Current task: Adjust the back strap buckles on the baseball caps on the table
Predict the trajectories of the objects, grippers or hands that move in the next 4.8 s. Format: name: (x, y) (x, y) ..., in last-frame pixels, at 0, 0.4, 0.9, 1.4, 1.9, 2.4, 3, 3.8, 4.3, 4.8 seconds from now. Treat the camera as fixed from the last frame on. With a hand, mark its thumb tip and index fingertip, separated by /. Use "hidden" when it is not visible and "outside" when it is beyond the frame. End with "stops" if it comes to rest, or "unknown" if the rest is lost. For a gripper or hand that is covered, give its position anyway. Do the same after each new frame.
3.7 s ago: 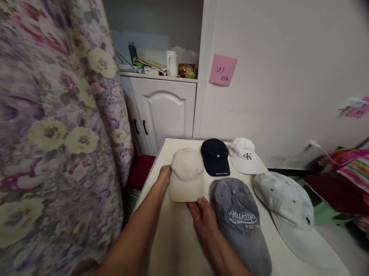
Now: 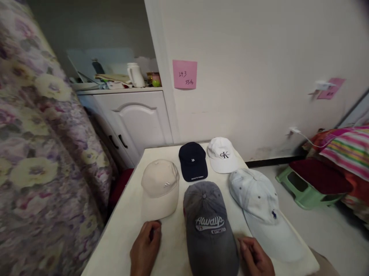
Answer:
left hand: (159, 226)/(160, 228) (158, 225)/(159, 226) (160, 226)/(161, 229) (161, 229)/(163, 230) (162, 228)/(164, 230) (161, 229)/(164, 232) (161, 228)/(163, 231) (161, 229)/(164, 232) (171, 240)/(174, 233) (182, 244)/(187, 239)

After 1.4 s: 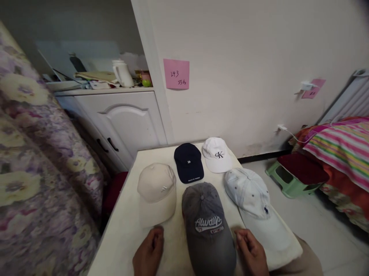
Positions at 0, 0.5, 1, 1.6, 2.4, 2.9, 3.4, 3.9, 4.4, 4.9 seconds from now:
left hand: (160, 234)/(162, 235) (162, 234)/(164, 235) (161, 235)/(163, 238) (160, 234)/(163, 236) (161, 235)/(164, 237) (172, 244)/(174, 237) (183, 247)/(187, 242) (185, 248)/(188, 243) stops

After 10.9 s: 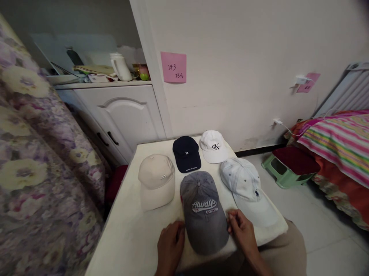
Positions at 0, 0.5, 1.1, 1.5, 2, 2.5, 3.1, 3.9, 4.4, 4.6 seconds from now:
left hand: (182, 228)/(185, 229) (182, 229)/(185, 230) (182, 229)/(186, 230) (182, 228)/(185, 230) (182, 229)/(185, 229) (182, 229)/(185, 230) (182, 231)/(186, 231) (189, 211)/(182, 190) (188, 195)/(165, 166) (187, 195)/(165, 165)
right hand: (229, 214)/(228, 217) (229, 215)/(228, 217) (229, 214)/(228, 218) (229, 214)/(228, 218) (229, 214)/(227, 217) (229, 214)/(227, 217) (229, 216)/(227, 218) (214, 203)/(221, 179) (221, 187)/(233, 156) (222, 186)/(233, 155)

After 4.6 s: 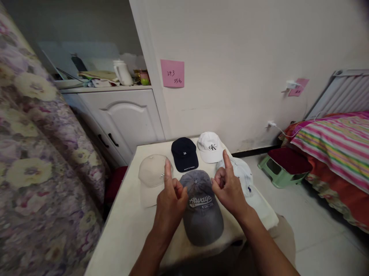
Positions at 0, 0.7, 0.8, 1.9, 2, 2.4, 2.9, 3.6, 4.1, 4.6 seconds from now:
beige baseball cap: (155, 179) (155, 179) (155, 179) (155, 179) (155, 179) (154, 180) (149, 188) (155, 219) (161, 232) (173, 247)
left hand: (184, 188)/(164, 161) (183, 187)/(166, 160) (183, 188)/(166, 160) (165, 214)/(162, 206) (158, 220)/(154, 213) (149, 205)/(146, 199) (146, 218)/(144, 206) (153, 257)/(156, 239) (136, 229)/(139, 223) (140, 232)/(152, 212)
right hand: (216, 180)/(225, 152) (216, 179)/(223, 150) (216, 179)/(223, 150) (180, 234)/(173, 220) (170, 259)/(161, 247) (166, 262)/(160, 254) (155, 245)/(156, 226) (189, 201)/(181, 203) (197, 212)/(190, 209) (203, 218)/(194, 217)

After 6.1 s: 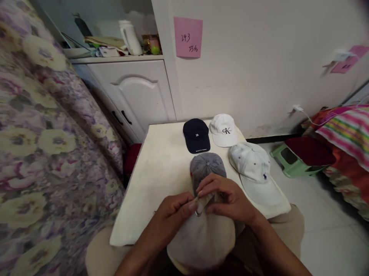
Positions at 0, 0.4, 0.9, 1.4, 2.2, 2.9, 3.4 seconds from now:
beige baseball cap: (201, 233) (198, 230) (197, 230) (196, 226) (198, 224) (192, 233) (191, 233)
left hand: (199, 203)/(192, 219) (194, 195)/(188, 212) (190, 194)/(186, 208) (189, 191)/(188, 202) (191, 190)/(191, 202) (189, 202)/(190, 208) (191, 200)/(187, 208)
right hand: (207, 212)/(201, 196) (203, 201)/(197, 196) (201, 203)/(192, 202) (200, 194)/(192, 195) (201, 187)/(197, 187) (198, 200)/(198, 194) (186, 211)/(194, 194)

